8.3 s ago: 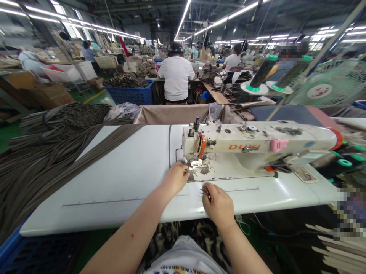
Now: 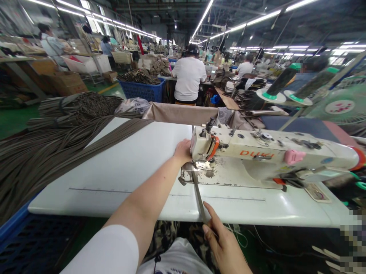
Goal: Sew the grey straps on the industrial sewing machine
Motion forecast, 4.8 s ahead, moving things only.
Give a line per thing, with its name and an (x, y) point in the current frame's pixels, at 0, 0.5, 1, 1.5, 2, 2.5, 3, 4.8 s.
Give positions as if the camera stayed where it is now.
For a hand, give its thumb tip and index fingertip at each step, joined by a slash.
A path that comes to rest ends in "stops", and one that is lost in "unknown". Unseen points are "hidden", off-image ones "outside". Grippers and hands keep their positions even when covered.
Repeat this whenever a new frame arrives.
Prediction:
thread snips: (212, 227) (210, 218) (210, 216) (212, 207) (190, 190) (177, 183) (173, 178) (200, 193)
grey strap: hidden hidden (192, 131) (188, 132) (168, 139) (156, 145) (150, 147) hidden
grey strap: (203, 215) (201, 210) (201, 204) (201, 199) (196, 182) (195, 181) (195, 181) (195, 173)
right hand: (206, 225)/(205, 205) (202, 211)/(201, 198) (202, 209)/(200, 196) (205, 202)/(204, 191) (189, 190)/(186, 193) (176, 175)/(171, 182) (172, 178)/(172, 185) (199, 188)/(198, 177)

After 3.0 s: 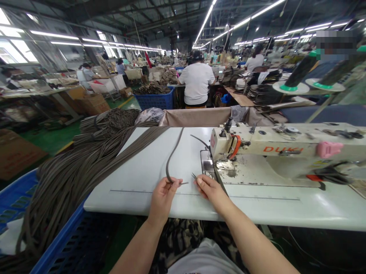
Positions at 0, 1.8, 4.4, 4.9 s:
thread snips: (197, 179) (224, 194) (226, 195) (234, 194)
grey strap: (221, 183) (216, 174) (216, 176) (214, 170)
left hand: (178, 181)/(177, 181) (66, 207)/(69, 209) (220, 188)/(218, 175) (219, 188)/(218, 176)
right hand: (196, 178)/(197, 186) (222, 189)/(219, 178) (221, 192)/(219, 180) (226, 189)/(224, 183)

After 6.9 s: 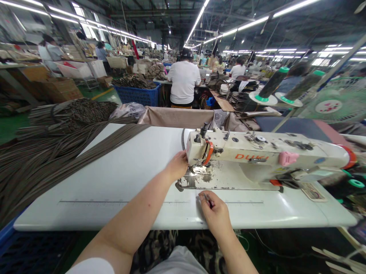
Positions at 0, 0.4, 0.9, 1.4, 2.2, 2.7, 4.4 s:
thread snips: (209, 202) (208, 202) (208, 202) (207, 201) (228, 217) hidden hidden
grey strap: (183, 139) (180, 139) (173, 145) (170, 157) (162, 196) (147, 210) (188, 205)
left hand: (191, 161)/(196, 154) (187, 165)/(189, 163) (184, 169)/(185, 169) (185, 177)/(188, 176) (190, 197)/(194, 183) (195, 196)/(195, 192) (193, 196)/(191, 188)
right hand: (200, 195)/(199, 198) (201, 195)/(199, 199) (201, 195)/(199, 199) (201, 195)/(199, 198) (221, 209)/(213, 212) (325, 270)/(312, 269) unknown

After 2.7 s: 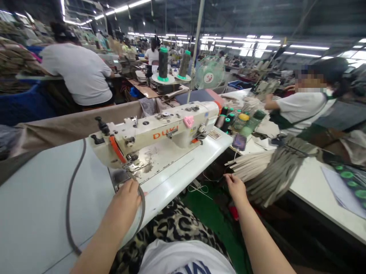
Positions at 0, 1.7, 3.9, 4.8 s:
grey strap: (79, 253) (140, 203) (137, 184) (110, 155)
grey strap: hidden hidden (184, 178) (172, 188)
left hand: (141, 191)/(140, 187) (141, 191)/(138, 186) (135, 187)/(138, 184) (137, 187)/(139, 185)

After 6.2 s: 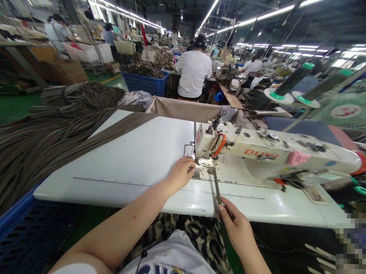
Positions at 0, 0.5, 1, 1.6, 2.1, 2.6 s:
thread snips: (229, 212) (208, 196) (205, 191) (205, 187) (198, 187) (185, 177)
grey strap: (195, 131) (196, 126) (196, 127) (196, 127) (181, 129) (165, 135)
grey strap: (220, 202) (203, 194) (200, 188) (199, 183) (199, 173) (198, 170)
left hand: (192, 168)/(196, 166) (198, 152)/(199, 144) unknown
right hand: (219, 204)/(217, 197) (204, 193)/(201, 183) (201, 188)/(199, 179) (202, 184)/(200, 176) (195, 186)/(192, 183) (184, 169)/(179, 176)

